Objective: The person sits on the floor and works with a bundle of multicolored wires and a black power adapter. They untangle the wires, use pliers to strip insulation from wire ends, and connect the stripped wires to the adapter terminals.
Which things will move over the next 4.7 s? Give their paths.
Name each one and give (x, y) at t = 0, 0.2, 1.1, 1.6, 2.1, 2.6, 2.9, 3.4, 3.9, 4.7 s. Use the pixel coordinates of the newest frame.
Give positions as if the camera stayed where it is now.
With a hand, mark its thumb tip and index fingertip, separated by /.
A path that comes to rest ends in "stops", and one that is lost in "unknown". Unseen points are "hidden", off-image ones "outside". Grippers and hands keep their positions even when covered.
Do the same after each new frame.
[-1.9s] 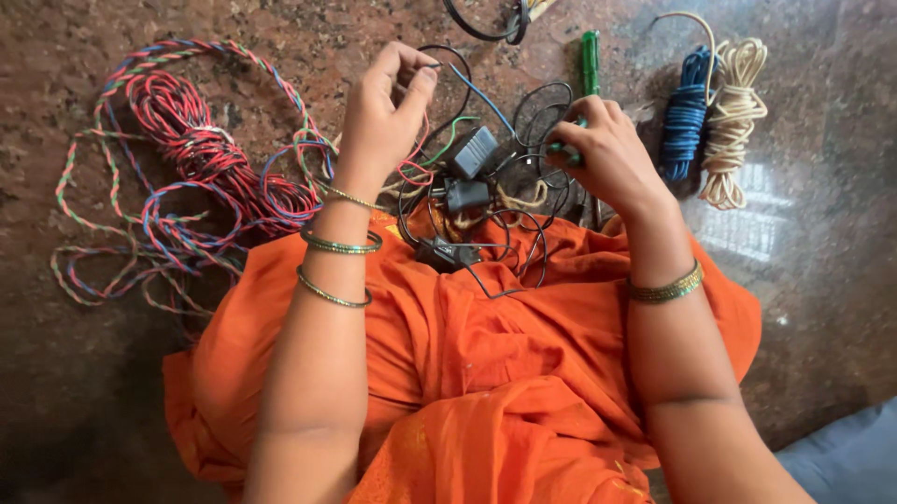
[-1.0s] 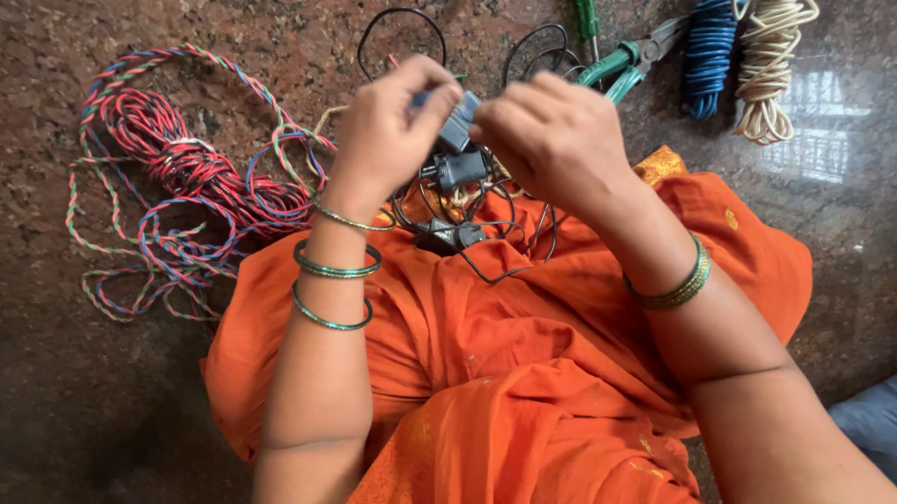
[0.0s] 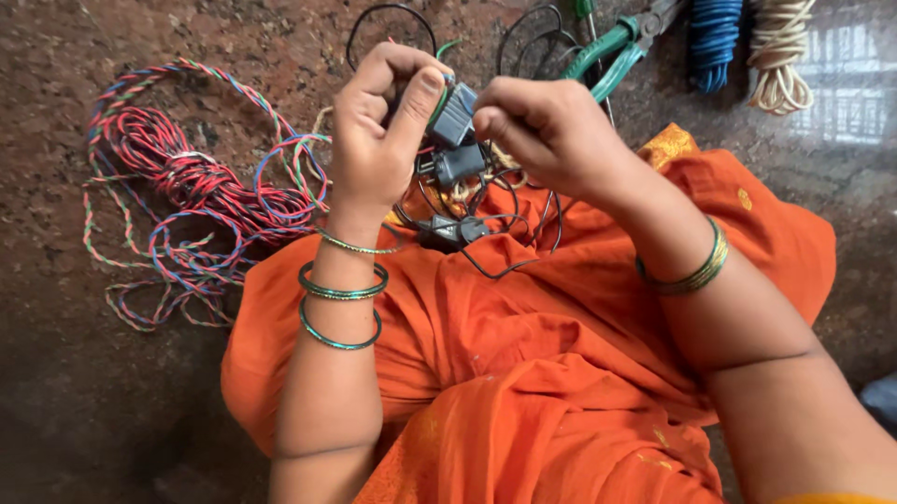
multicolored twisted wires: (273, 116) (273, 113) (270, 111) (276, 111) (278, 112) (280, 115) (283, 115) (279, 116) (252, 96) (198, 79)
left hand: (438, 77)/(442, 83) (436, 78)/(440, 90) (452, 86)/(452, 101) (460, 86)/(457, 98) (466, 89)/(464, 103) (471, 93)/(468, 102) (471, 90)/(469, 105) (470, 94)/(459, 94) (328, 5)/(328, 12) (307, 23)/outside
right hand: (488, 118)/(489, 121) (499, 107)/(497, 121) (507, 86)/(526, 88) (523, 78)/(529, 107) (511, 84)/(527, 88) (524, 82)/(530, 112) (504, 97)/(525, 88) (519, 101)/(512, 143) (561, 67)/(547, 92) (547, 27)/outside

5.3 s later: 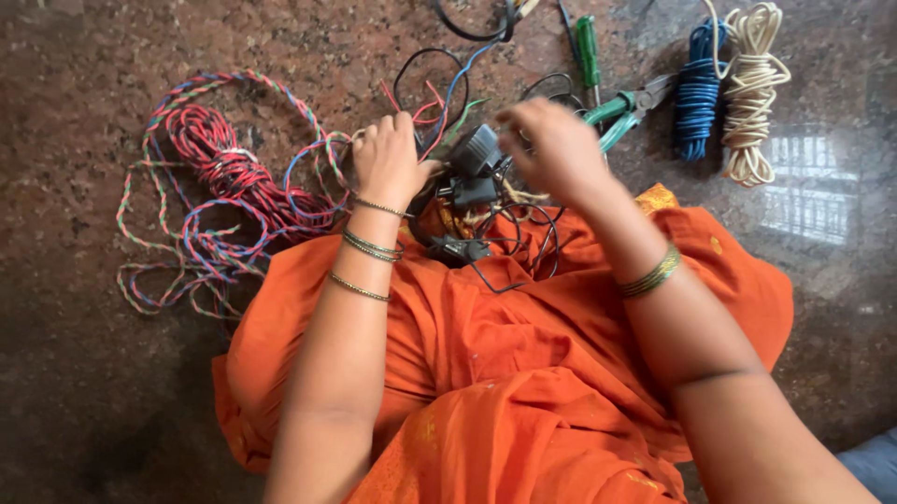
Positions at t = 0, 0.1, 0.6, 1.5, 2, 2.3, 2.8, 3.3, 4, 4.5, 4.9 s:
multicolored twisted wires: (308, 119) (314, 123) (313, 129) (323, 140) (296, 107) (348, 89) (364, 117) (361, 134) (369, 87) (421, 84) (371, 30)
left hand: (434, 158)/(405, 129) (423, 148)/(408, 131) (401, 103)/(409, 107) (449, 124)/(452, 140) (394, 92)/(392, 87) (305, 83)/(299, 74) (369, 123)/(363, 104) (474, 147)/(450, 154) (238, 69)/(232, 132) (388, 110)/(349, 114) (298, 43)/(278, 42)
right hand: (502, 139)/(504, 122) (488, 157)/(490, 140) (490, 145)/(491, 137) (560, 54)/(579, 18) (524, 113)/(522, 103) (622, 39)/(622, 38) (710, 14)/(700, 14) (466, 189)/(462, 106) (604, 89)/(633, 90) outside/(787, 9) (626, 55)/(624, 61)

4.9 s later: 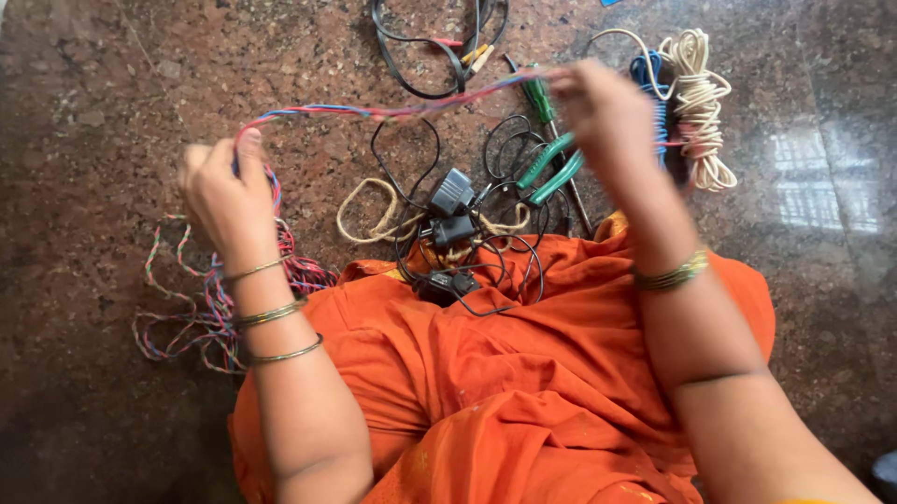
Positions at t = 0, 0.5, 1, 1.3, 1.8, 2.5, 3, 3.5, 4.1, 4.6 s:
multicolored twisted wires: (322, 109) (333, 137) (328, 132) (332, 126) (335, 122) (328, 126) (325, 127) (319, 127) (284, 141) (271, 164)
left hand: (265, 129)/(250, 129) (449, 190)/(435, 194) (398, 172)/(400, 179) (391, 163)/(384, 176) (460, 169)/(449, 166) (428, 156)/(431, 169) (443, 169)/(447, 174) (451, 179)/(464, 170) (410, 163)/(423, 164) (396, 184)/(403, 174)
right hand: (557, 88)/(558, 93) (455, 193)/(468, 182) (516, 148)/(508, 146) (522, 135)/(498, 117) (487, 173)/(474, 129) (446, 179)/(451, 172) (448, 182)/(448, 126) (456, 186)/(453, 159) (465, 153)/(456, 101) (426, 202)/(411, 182)

